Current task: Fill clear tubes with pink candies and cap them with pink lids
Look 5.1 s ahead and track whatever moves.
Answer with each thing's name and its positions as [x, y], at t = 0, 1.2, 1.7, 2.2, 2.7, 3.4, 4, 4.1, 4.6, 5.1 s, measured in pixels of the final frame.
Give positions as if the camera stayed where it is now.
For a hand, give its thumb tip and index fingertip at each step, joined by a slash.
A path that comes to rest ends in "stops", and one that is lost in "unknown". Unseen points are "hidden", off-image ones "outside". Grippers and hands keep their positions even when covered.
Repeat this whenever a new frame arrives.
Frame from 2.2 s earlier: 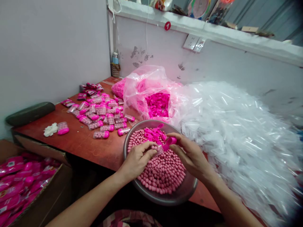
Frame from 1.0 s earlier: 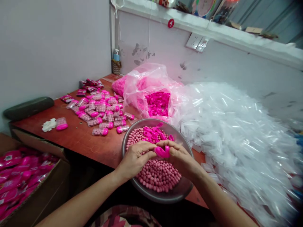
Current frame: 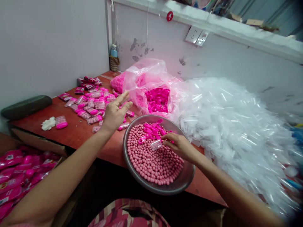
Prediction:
clear plastic candy tube: [157, 145] [170, 153] [161, 132] [146, 149] [158, 146] [159, 146] [156, 143] [156, 142] [157, 144] [158, 150]
pink flip-top lid: hidden hidden hidden hidden hidden [177, 137] [168, 132] [165, 135] [165, 142] [164, 149]
left hand: [133, 103]/[130, 91] [168, 149]/[166, 149] [163, 139]/[161, 141] [146, 134]/[147, 131] [159, 148]/[163, 143] [160, 148]/[161, 143] [161, 140]/[160, 139] [159, 138]/[159, 138] [160, 144]/[161, 143] [157, 150]/[163, 149]
right hand: [164, 141]/[162, 139] [169, 142]/[166, 136] [167, 130]/[163, 126] [147, 153]/[148, 156] [164, 144]/[162, 140] [170, 164]/[165, 158] [168, 134]/[167, 131] [166, 137]/[161, 134] [166, 146]/[163, 141] [165, 153]/[162, 149]

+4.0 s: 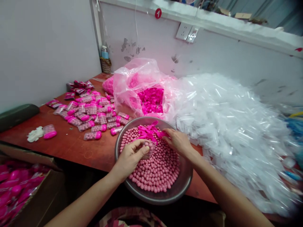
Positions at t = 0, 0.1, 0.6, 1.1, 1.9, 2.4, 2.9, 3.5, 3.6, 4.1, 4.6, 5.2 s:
clear plastic candy tube: [148, 149] [148, 148] [149, 151] [150, 157] [156, 160] [152, 162] [129, 110] hidden hidden hidden hidden hidden
pink flip-top lid: [163, 134] [158, 139] [157, 148] [154, 157] [161, 157] [153, 158] [134, 105] hidden hidden hidden hidden hidden
clear plastic candy tube: hidden hidden hidden hidden hidden hidden hidden [206, 151] [204, 149] [152, 148] [141, 154] [155, 152]
left hand: [153, 146]/[153, 144] [151, 144]/[152, 143] [152, 150]/[154, 149] [150, 157]/[156, 156] [153, 156]/[158, 150] [151, 156]/[158, 151] [130, 106]/[124, 98] [148, 136]/[147, 130] [148, 140]/[148, 132] [144, 147]/[148, 139] [131, 136]/[135, 130] [153, 155]/[158, 155]
right hand: [163, 136]/[162, 133] [160, 141]/[155, 137] [159, 152]/[157, 145] [158, 160]/[155, 156] [169, 152]/[164, 148] [156, 152]/[149, 154] [198, 148]/[188, 146] [205, 155]/[204, 156] [203, 149]/[204, 148] [156, 151]/[151, 147] [140, 158]/[141, 158] [158, 157]/[154, 152]

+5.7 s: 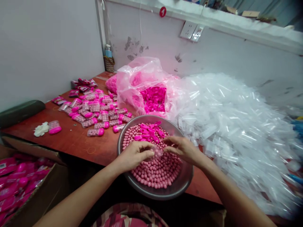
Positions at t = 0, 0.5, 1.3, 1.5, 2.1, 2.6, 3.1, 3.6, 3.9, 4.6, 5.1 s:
clear plastic candy tube: [158, 153] [148, 143] [151, 145] [151, 145] [152, 145] [149, 144] [153, 148] [148, 153] [149, 153] [150, 147] [148, 148]
pink flip-top lid: hidden [162, 131] [152, 165] [152, 165] [152, 165] [151, 162] [165, 140] [152, 148] [153, 150] [152, 138] [149, 138]
left hand: [155, 153]/[160, 150] [148, 137]/[153, 137] [153, 146]/[155, 140] [155, 149]/[156, 142] [152, 148]/[156, 142] [152, 146]/[155, 140] [153, 150]/[158, 146] [148, 155]/[154, 158] [151, 156]/[154, 162] [149, 144]/[151, 143] [150, 145]/[149, 146]
right hand: [164, 147]/[163, 145] [164, 134]/[165, 135] [165, 144]/[165, 146] [165, 144]/[165, 147] [163, 142]/[156, 134] [155, 168]/[158, 167] [166, 147]/[164, 140] [156, 153]/[159, 157] [156, 154]/[149, 142] [149, 150]/[153, 131] [151, 151]/[150, 132]

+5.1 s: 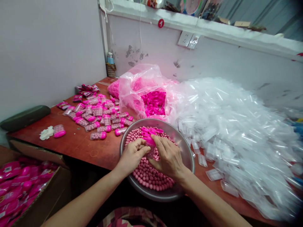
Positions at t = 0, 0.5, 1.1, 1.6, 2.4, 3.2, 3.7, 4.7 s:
clear plastic candy tube: hidden hidden [194, 149] [171, 147] [152, 145] [149, 146] [148, 142] [147, 148]
pink flip-top lid: hidden hidden hidden hidden hidden [159, 130] [157, 141] [151, 145]
left hand: [151, 148]/[151, 148] [151, 150]/[150, 151] [142, 118]/[139, 111] [144, 136]/[144, 131] [151, 148]/[155, 144] [149, 146]/[151, 143] [148, 141]/[150, 137] [148, 148]/[154, 146]
right hand: [152, 153]/[152, 135] [151, 156]/[146, 139] [197, 157]/[188, 152] [175, 150]/[169, 148] [154, 149]/[153, 146] [161, 132]/[159, 130] [159, 145]/[156, 142] [160, 152]/[148, 141]

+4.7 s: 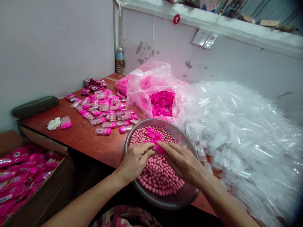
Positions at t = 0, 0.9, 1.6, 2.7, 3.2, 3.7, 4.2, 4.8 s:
clear plastic candy tube: [154, 150] [162, 158] [157, 146] hidden hidden hidden hidden hidden
pink flip-top lid: [159, 148] [163, 152] [160, 139] hidden hidden hidden hidden hidden
clear plastic candy tube: hidden hidden hidden [186, 148] [149, 155] [161, 150] [159, 150] [163, 159]
left hand: [155, 150]/[161, 149] [159, 153]/[165, 147] [153, 140]/[155, 135] [150, 138]/[151, 132] [147, 137]/[151, 132] [161, 152]/[164, 153] [157, 153]/[162, 149] [165, 161]/[168, 161]
right hand: [168, 156]/[156, 143] [168, 150]/[160, 147] [170, 146]/[158, 143] [190, 153]/[187, 148] [150, 161]/[151, 159] [164, 158]/[164, 153] [162, 162]/[161, 167] [156, 135]/[154, 135]

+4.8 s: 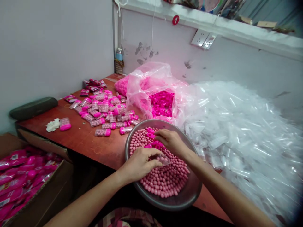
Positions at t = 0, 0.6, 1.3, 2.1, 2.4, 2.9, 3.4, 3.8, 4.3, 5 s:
clear plastic candy tube: [163, 160] [158, 149] [157, 158] [160, 151] [158, 149] [160, 151] [159, 148] [158, 148] [160, 150] [159, 159]
pink flip-top lid: [152, 134] [160, 133] [164, 158] [171, 177] [171, 177] [171, 177] [171, 177] [162, 167] [170, 150] [167, 160]
left hand: [166, 162]/[169, 162] [158, 149]/[160, 144] [157, 159]/[163, 158] [158, 154]/[161, 153] [158, 153]/[162, 148] [157, 153]/[161, 149] [157, 151]/[159, 145] [157, 150]/[158, 146] [157, 151]/[160, 146] [158, 159]/[165, 154]
right hand: [156, 136]/[154, 135] [163, 134]/[161, 129] [164, 160]/[162, 160] [167, 155]/[171, 159] [170, 152]/[169, 154] [171, 145]/[167, 143] [175, 149]/[171, 145] [160, 167]/[164, 169] [169, 152]/[166, 143] [166, 165]/[163, 159]

